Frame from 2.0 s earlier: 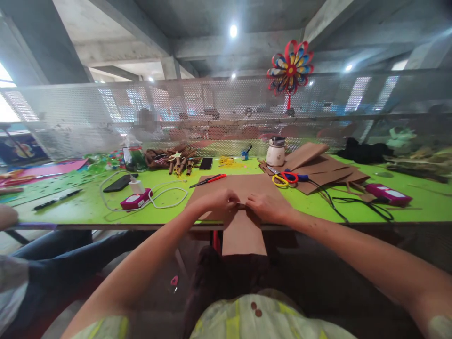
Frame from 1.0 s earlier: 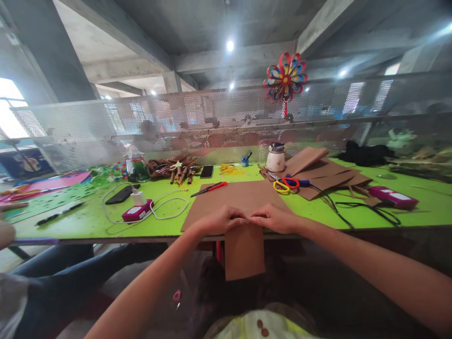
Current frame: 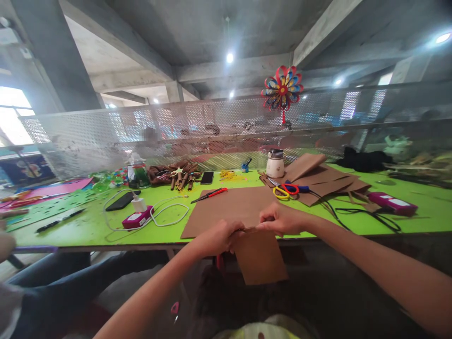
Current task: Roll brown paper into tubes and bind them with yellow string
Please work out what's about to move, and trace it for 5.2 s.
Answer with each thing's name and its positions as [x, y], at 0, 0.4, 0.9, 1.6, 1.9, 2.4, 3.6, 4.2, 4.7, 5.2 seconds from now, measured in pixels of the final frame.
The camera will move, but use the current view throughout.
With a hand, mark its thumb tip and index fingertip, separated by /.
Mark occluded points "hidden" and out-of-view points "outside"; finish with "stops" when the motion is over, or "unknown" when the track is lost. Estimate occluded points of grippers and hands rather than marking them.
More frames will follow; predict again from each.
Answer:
pleated brown paper strip: [259, 254] [257, 259] [260, 271] [245, 243] [244, 241] [247, 238] [246, 238] [248, 244] [248, 253] [251, 250]
left hand: [243, 234]/[241, 241] [242, 233]/[237, 240] [243, 239]/[244, 243] [242, 215]/[242, 215] [241, 219]/[239, 220] [242, 220]/[241, 220] [236, 224]/[239, 225] [248, 215]/[241, 224] [246, 229]/[246, 231] [243, 229]/[249, 227]
right hand: [260, 229]/[267, 233] [261, 223]/[275, 227] [259, 238]/[247, 233] [247, 219]/[246, 221] [247, 221]/[245, 222] [247, 221]/[247, 222] [254, 225]/[253, 225] [253, 220]/[250, 220] [249, 226]/[247, 223] [254, 227]/[254, 230]

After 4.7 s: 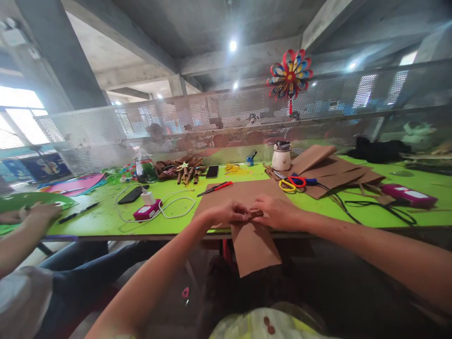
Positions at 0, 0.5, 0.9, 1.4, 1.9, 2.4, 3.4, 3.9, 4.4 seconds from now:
pleated brown paper strip: [254, 244] [256, 241] [258, 238] [258, 241] [255, 240] [255, 238] [251, 275] [257, 237] [253, 229]
left hand: [251, 221]/[251, 223] [248, 221]/[254, 219] [241, 222]/[244, 224] [250, 221]/[245, 226] [247, 220]/[247, 225] [241, 217]/[237, 225] unknown
right hand: [254, 218]/[252, 215] [259, 219]/[258, 222] [260, 217]/[259, 219] [261, 218]/[265, 224] [256, 220]/[252, 224] [257, 215]/[263, 220] [263, 241]/[251, 237] [256, 215]/[256, 217] [252, 211]/[250, 213]

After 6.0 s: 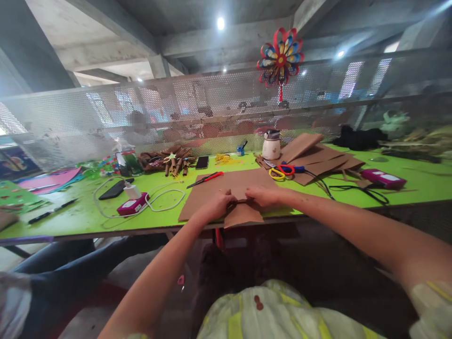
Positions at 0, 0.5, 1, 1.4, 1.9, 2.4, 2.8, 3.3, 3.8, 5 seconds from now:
pleated brown paper strip: [243, 213] [244, 216] [243, 219] [242, 225] [246, 230] [247, 232] [245, 236] [250, 261] [247, 235] [240, 216]
left hand: [234, 203]/[238, 204] [239, 191]/[233, 199] [241, 200]/[238, 207] [241, 205]/[243, 207] [236, 216]/[233, 221] [237, 216]/[233, 222] [231, 216]/[227, 224] [232, 221]/[231, 226] unknown
right hand: [253, 203]/[251, 203] [256, 200]/[251, 200] [252, 199]/[250, 202] [245, 202]/[243, 202] [252, 211]/[251, 211] [250, 214]/[249, 217] [252, 213]/[254, 215] [255, 215]/[233, 203] [254, 208]/[251, 209] [242, 203]/[242, 202]

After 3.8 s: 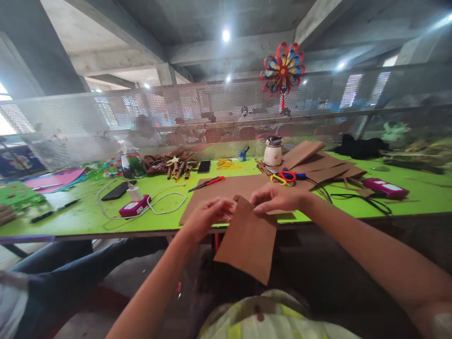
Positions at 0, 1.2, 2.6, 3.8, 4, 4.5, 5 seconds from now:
pleated brown paper strip: [249, 240] [242, 221] [245, 222] [255, 246] [257, 254] [255, 259] [250, 258]
right hand: [256, 213]/[253, 214] [244, 208]/[243, 207] [256, 208]/[249, 207] [254, 225]/[252, 229] [256, 228]/[255, 234] [257, 238]/[253, 238] [257, 237]/[263, 240]

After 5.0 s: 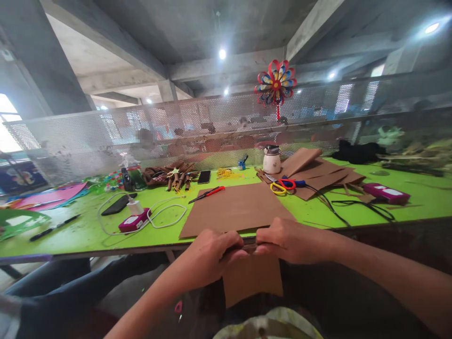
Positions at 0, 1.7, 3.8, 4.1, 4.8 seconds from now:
pleated brown paper strip: [252, 273] [244, 243] [243, 232] [242, 231] [243, 225]
left hand: [241, 253]/[239, 253] [229, 208]/[234, 208] unknown
right hand: [258, 251]/[265, 252] [259, 224]/[255, 224] [244, 218]/[245, 218] [246, 217]/[243, 218] [253, 217]/[250, 218]

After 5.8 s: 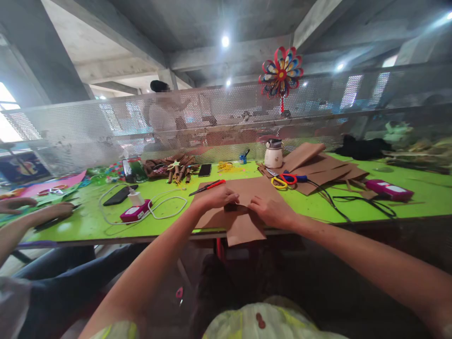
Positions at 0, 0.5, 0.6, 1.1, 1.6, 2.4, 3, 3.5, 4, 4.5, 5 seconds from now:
pleated brown paper strip: [243, 224] [244, 228] [243, 228] [251, 234] [255, 236] [256, 235] [248, 246] [265, 267] [247, 237] [249, 220] [245, 220]
left hand: [238, 197]/[237, 206] [244, 211]/[240, 218] [243, 212]/[239, 220] [247, 218]/[250, 218] [240, 224]/[240, 227] [247, 226]/[246, 228] [231, 230]/[230, 235] [242, 245]/[241, 248] unknown
right hand: [256, 211]/[251, 212] [255, 209]/[247, 208] [258, 210]/[248, 200] [248, 211]/[252, 214] [258, 218]/[263, 219] [263, 225]/[267, 224] [261, 224]/[262, 227] [262, 253]/[238, 235] [259, 218]/[251, 217] [246, 209]/[243, 210] [245, 210]/[243, 211]

